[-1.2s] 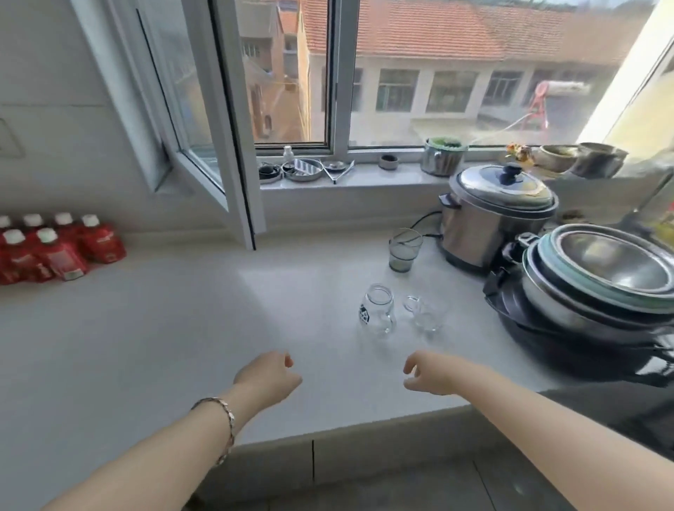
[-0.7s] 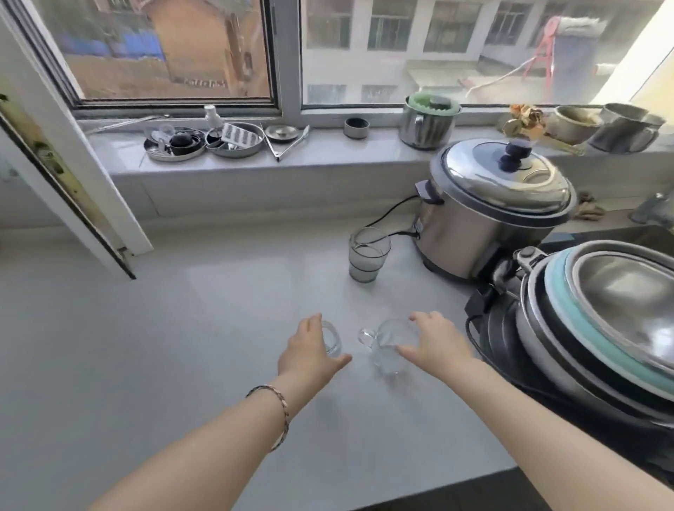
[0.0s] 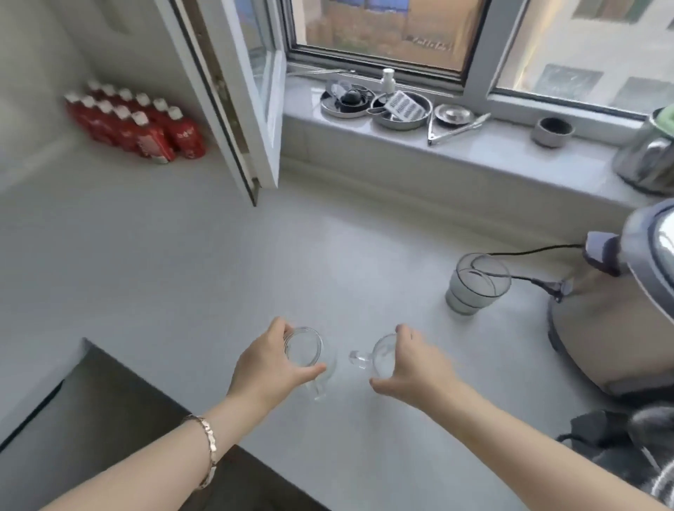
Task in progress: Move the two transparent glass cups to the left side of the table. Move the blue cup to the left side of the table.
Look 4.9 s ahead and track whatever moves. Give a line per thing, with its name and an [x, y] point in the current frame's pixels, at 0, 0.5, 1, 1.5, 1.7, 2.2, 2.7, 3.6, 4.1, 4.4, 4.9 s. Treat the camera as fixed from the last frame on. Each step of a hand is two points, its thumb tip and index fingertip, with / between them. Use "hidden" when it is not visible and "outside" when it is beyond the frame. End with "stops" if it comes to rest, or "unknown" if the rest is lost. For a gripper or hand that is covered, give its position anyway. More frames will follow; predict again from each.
clear glass mug with black print: [311, 356] outside hidden outside outside outside outside outside stops
wide clear glass cup with handle: [383, 358] outside outside outside outside outside outside hidden hidden hidden hidden
left hand: [326, 362]/[293, 341] outside unknown
right hand: [372, 375]/[394, 338] outside outside outside outside outside outside outside outside [71, 434]/[113, 416] [355, 368]/[375, 360]

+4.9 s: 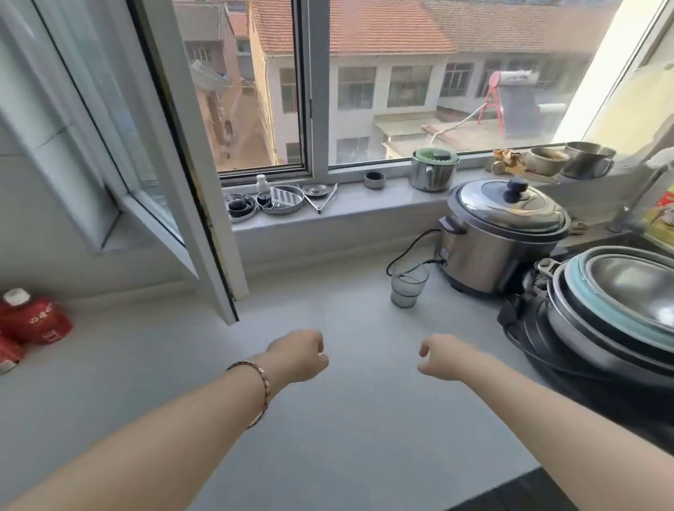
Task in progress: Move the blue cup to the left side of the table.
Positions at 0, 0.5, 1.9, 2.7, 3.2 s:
left hand: [322, 350]/[319, 345] [346, 307]/[339, 310] unknown
right hand: [422, 364]/[421, 354] [399, 276]/[407, 248] unknown

